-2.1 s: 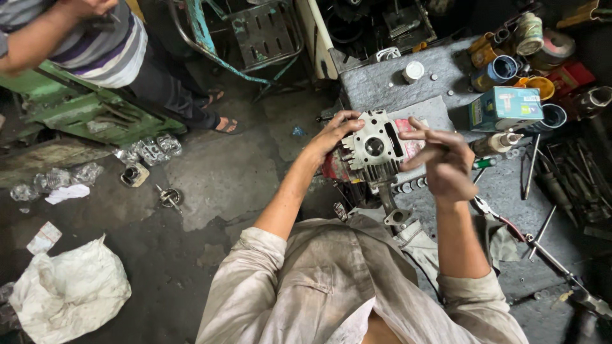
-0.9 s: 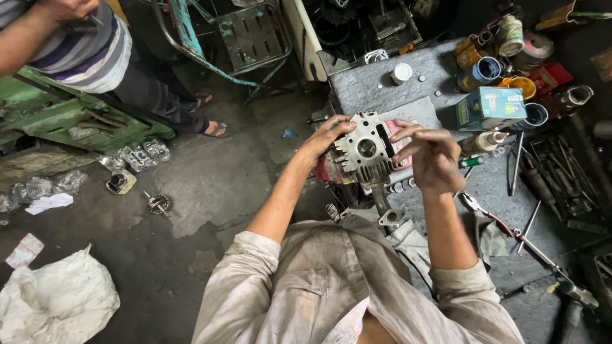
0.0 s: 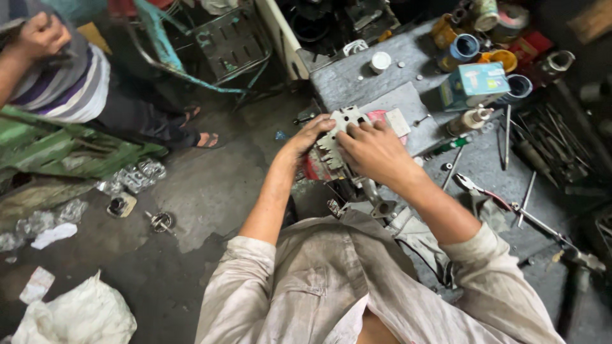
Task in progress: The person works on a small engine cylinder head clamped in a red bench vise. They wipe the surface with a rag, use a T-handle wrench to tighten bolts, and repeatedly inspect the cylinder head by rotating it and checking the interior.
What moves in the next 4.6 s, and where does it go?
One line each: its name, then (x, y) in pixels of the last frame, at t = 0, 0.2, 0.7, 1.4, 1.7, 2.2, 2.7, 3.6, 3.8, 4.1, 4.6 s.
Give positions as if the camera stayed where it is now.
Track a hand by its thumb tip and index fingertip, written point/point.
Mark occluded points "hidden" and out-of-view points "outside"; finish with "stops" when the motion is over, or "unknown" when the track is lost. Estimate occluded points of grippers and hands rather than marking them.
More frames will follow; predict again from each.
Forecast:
steel T-handle wrench: (540, 225) (540, 225) (540, 225) (540, 225) (540, 225) (540, 225) (540, 225) (570, 229) (539, 235) (443, 254) (304, 248)
crumpled grey rag: (490, 212) (490, 212) (490, 212) (490, 212) (490, 212) (483, 226) (432, 265) (441, 246) (441, 246) (441, 246) (430, 233)
left hand: (332, 123)/(338, 120) (333, 123)/(340, 120) (333, 128)/(340, 122) (337, 129)/(345, 121) (335, 124)/(338, 115) (469, 273)/(480, 264) (458, 253)/(474, 244) (454, 246)/(464, 234) (452, 254)/(462, 243) (389, 235)/(404, 205) (291, 248)/(315, 237)
right hand: (340, 150)/(342, 139) (387, 157)/(390, 147) (347, 153)/(349, 140) (431, 136)/(431, 130) (430, 150)/(437, 139) (484, 239)/(491, 235) (519, 274)/(512, 267) (564, 247)/(567, 237) unknown

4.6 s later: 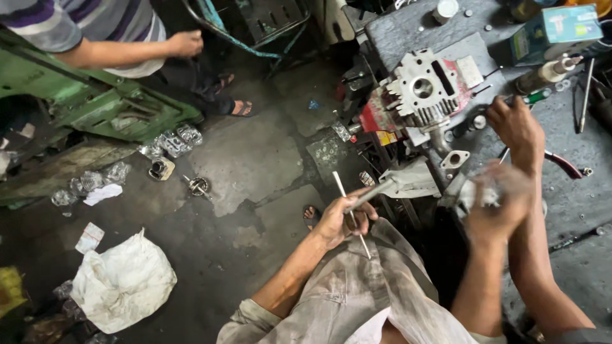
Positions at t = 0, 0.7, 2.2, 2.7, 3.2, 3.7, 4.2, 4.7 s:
steel T-handle wrench: (368, 196) (344, 198) (338, 180) (339, 189) (360, 195) (368, 177) (352, 179) (359, 207)
crumpled grey rag: (475, 196) (533, 177) (348, 164) (356, 175) (383, 215) (372, 172) (358, 178) (370, 227)
left hand: (354, 197)/(376, 186) (351, 208)/(359, 205) (347, 178)/(345, 173) (351, 182)/(354, 189) (368, 211)/(384, 209) (367, 179)/(368, 171) (355, 179)/(355, 178) (363, 215)/(376, 209)
right hand: (473, 183)/(478, 176) (543, 183)/(556, 175) (356, 182)/(355, 173) (356, 191)/(353, 177) (364, 214)/(361, 205) (364, 182)/(362, 173) (350, 186)/(349, 175) (355, 219)/(354, 207)

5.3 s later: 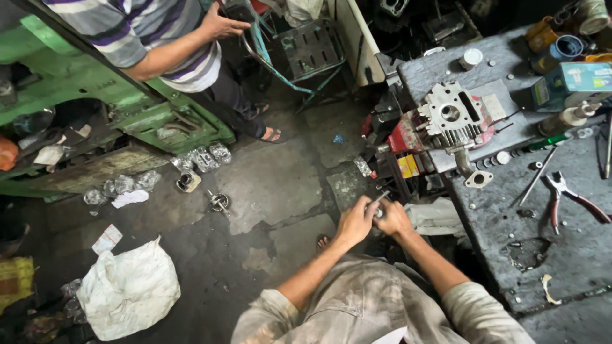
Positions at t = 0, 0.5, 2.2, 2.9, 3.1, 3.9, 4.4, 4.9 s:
steel T-handle wrench: (373, 205) (373, 231) (374, 179) (377, 199) (379, 195) (380, 198) (354, 184) (364, 220)
red-handled pliers: (562, 193) (562, 193) (476, 217) (398, 220) (400, 220) (399, 225) (465, 226) (607, 243)
crumpled grey rag: (380, 213) (416, 229) (534, 275) stops
left hand: (376, 209)/(373, 207) (357, 207)/(362, 228) (381, 183)/(375, 171) (381, 202)/(379, 186) (379, 203)/(378, 188) (358, 184)/(372, 193) (333, 180)/(356, 178) (349, 206)/(353, 226)
right hand: (372, 215)/(374, 202) (417, 230)/(411, 218) (464, 231)/(465, 211) (406, 258)/(393, 226) (410, 254)/(398, 215) (394, 255)/(396, 210) (458, 236)/(480, 211) (537, 217)/(554, 203)

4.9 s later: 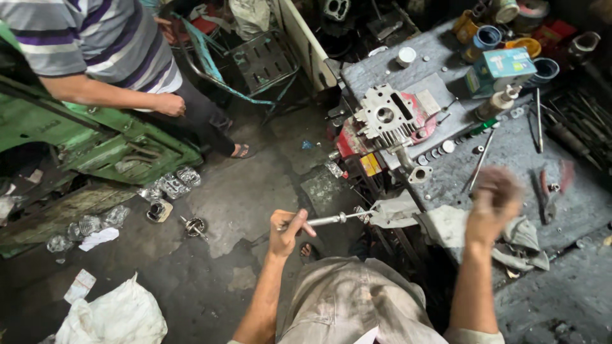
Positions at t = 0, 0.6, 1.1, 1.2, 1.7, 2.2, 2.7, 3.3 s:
steel T-handle wrench: (320, 222) (319, 220) (289, 218) (284, 221) (262, 227) (258, 229) (322, 216) (337, 144)
left hand: (303, 212)/(311, 230) (303, 186)/(308, 206) (267, 185)/(277, 204) (263, 185)/(273, 205) (237, 197)/(248, 217) (244, 199)/(251, 220) (307, 183)/(310, 205) (343, 159)/(351, 149)
right hand: (477, 190)/(487, 174) (336, 239)/(352, 239) (312, 242)/(326, 245) (309, 238)/(326, 246) (281, 252)/(301, 253) (280, 240)/(285, 242) (340, 235)/(341, 223) (492, 190)/(495, 179)

